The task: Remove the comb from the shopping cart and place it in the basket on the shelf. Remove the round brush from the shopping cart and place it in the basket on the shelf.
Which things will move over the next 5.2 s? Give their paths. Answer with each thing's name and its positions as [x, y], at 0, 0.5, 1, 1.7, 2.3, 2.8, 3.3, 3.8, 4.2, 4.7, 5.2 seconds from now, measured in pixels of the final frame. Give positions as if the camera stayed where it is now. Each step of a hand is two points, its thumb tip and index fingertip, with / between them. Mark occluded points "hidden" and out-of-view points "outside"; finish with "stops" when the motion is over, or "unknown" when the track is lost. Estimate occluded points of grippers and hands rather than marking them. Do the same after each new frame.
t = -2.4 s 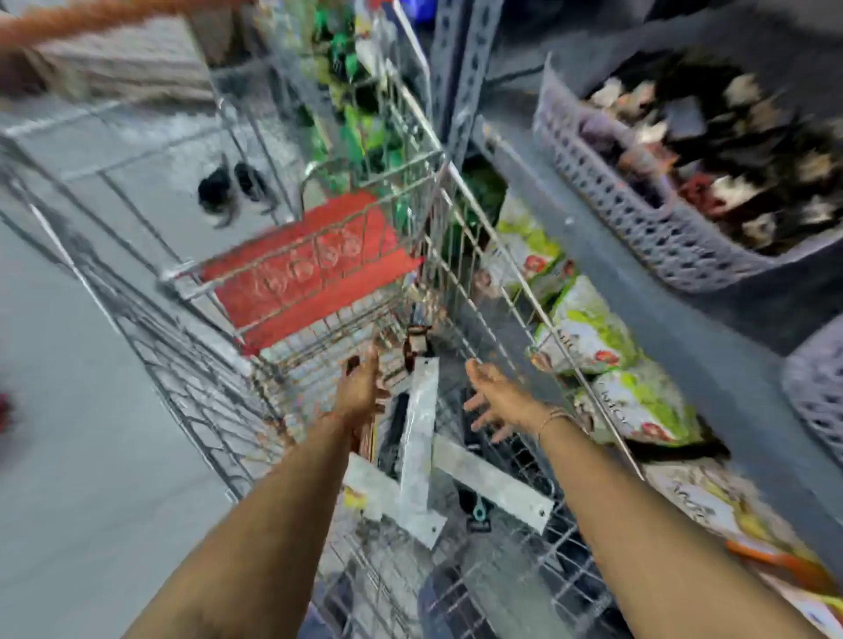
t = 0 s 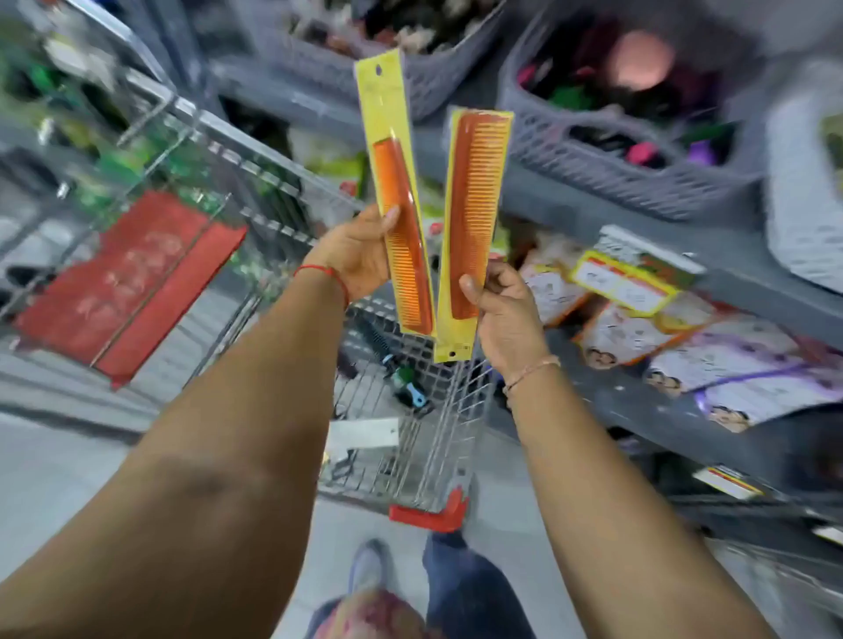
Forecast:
orange comb in yellow sleeve: [472, 231] outside outside outside stops
round brush with purple handle: [311, 336] [311, 336] [311, 336] [311, 336] [311, 336] [309, 330] [295, 327] [325, 368] [295, 354] [270, 355] [272, 355]
round brush with blue handle: [395, 369] [395, 369] [395, 369] [395, 369] [395, 369] [391, 356] [385, 343] [382, 361] [386, 365] [383, 357] [377, 357]
right hand: [458, 283]/[469, 270] outside outside [623, 48]/[629, 20] [337, 327]/[347, 316] [382, 366]/[391, 339] [381, 360]/[385, 328] [367, 342]/[377, 330] [344, 366]/[341, 349] [375, 358]/[394, 341] [385, 378]/[383, 359]

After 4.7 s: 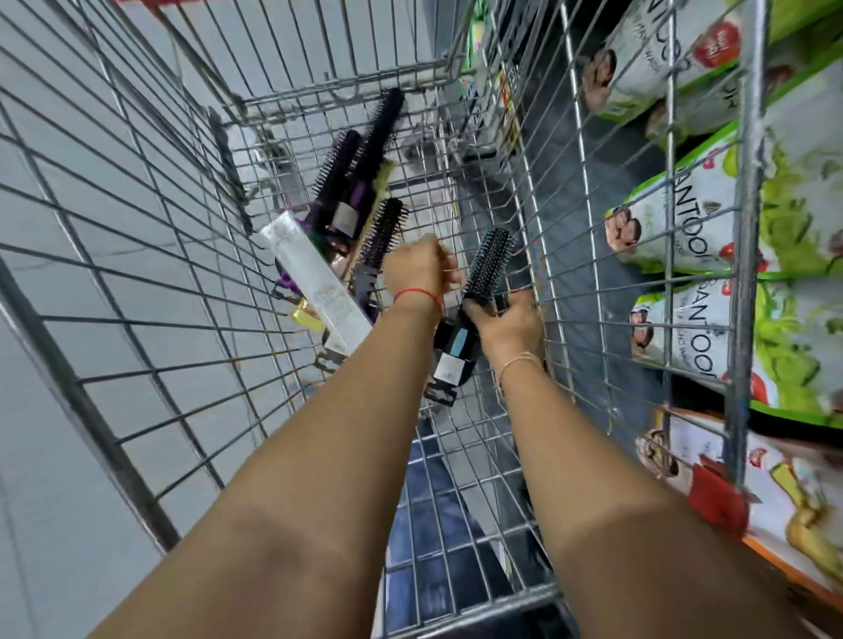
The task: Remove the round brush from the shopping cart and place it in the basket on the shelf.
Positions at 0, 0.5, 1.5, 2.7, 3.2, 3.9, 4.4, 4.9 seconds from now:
round brush with purple handle: [365, 169] [375, 168] [430, 190] hidden hidden hidden hidden hidden
round brush with blue handle: [472, 311] [465, 304] [492, 276] hidden hidden hidden hidden hidden
left hand: [434, 241]/[451, 253] [359, 215]/[336, 177] [422, 239]/[409, 201] unknown
right hand: [464, 298]/[504, 301] [449, 328]/[471, 308] [470, 320]/[491, 310] [823, 553]/outside unknown

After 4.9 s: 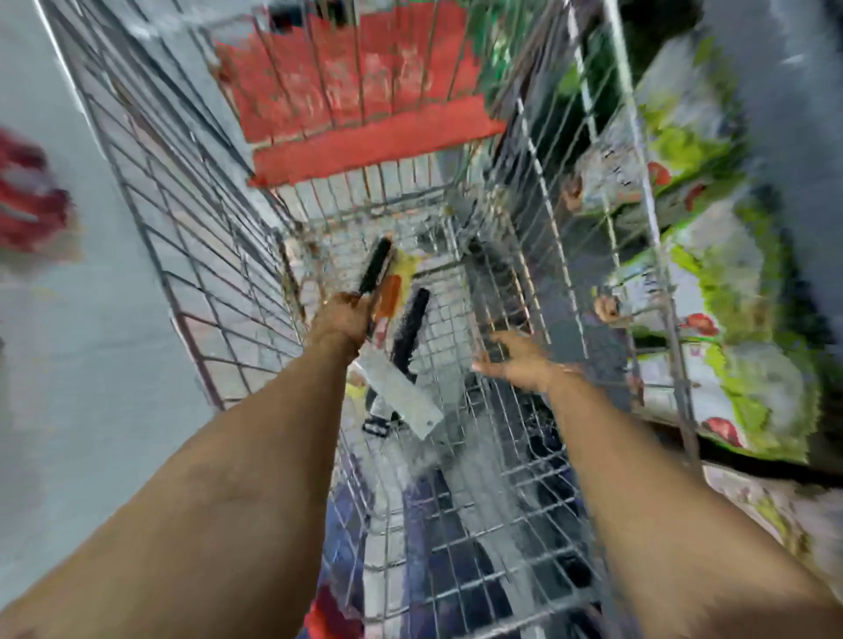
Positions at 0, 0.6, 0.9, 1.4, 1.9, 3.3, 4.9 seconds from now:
round brush with purple handle: [370, 277] [370, 277] [370, 277] [370, 277] [370, 305] [414, 303] outside
round brush with purple handle: [400, 353] [400, 353] [400, 353] [400, 353] [401, 352] [493, 319] outside
orange comb in yellow sleeve: [395, 389] [371, 334] [423, 299] [474, 361] stops
left hand: [367, 294]/[355, 304] [357, 320]/[359, 320] [416, 276]/[421, 271] [411, 284]/[403, 293] [383, 331]/[353, 319] [411, 344]/[419, 328] outside
right hand: [470, 365]/[487, 338] [471, 373]/[488, 351] [477, 372]/[487, 356] [524, 361]/[520, 355] [379, 382]/[424, 364] [482, 358]/[503, 347] outside

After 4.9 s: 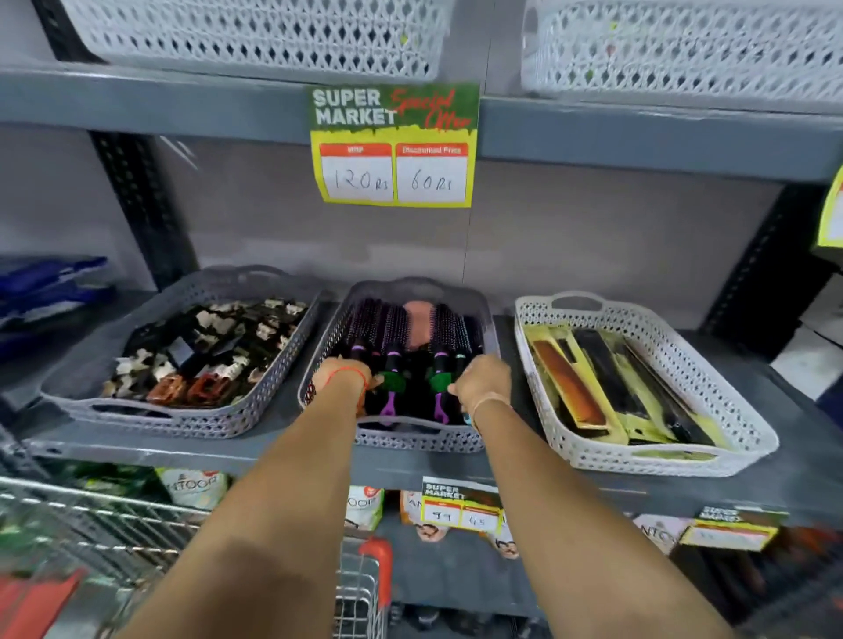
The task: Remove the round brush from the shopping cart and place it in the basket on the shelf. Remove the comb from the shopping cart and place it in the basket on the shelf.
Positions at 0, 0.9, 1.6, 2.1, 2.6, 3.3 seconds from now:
round brush with purple handle: [393, 362] hidden hidden hidden hidden [412, 368]
orange comb in yellow sleeve: outside outside outside outside [399, 366] [698, 360]
orange comb in yellow sleeve: outside outside outside outside [279, 391] [591, 357]
left hand: [376, 376]/[353, 375] outside outside outside [313, 393]/[316, 404] [593, 347]/[569, 350]
right hand: [458, 382]/[466, 381] [131, 631]/[148, 595] outside outside [385, 417]/[388, 410] [697, 361]/[692, 352]

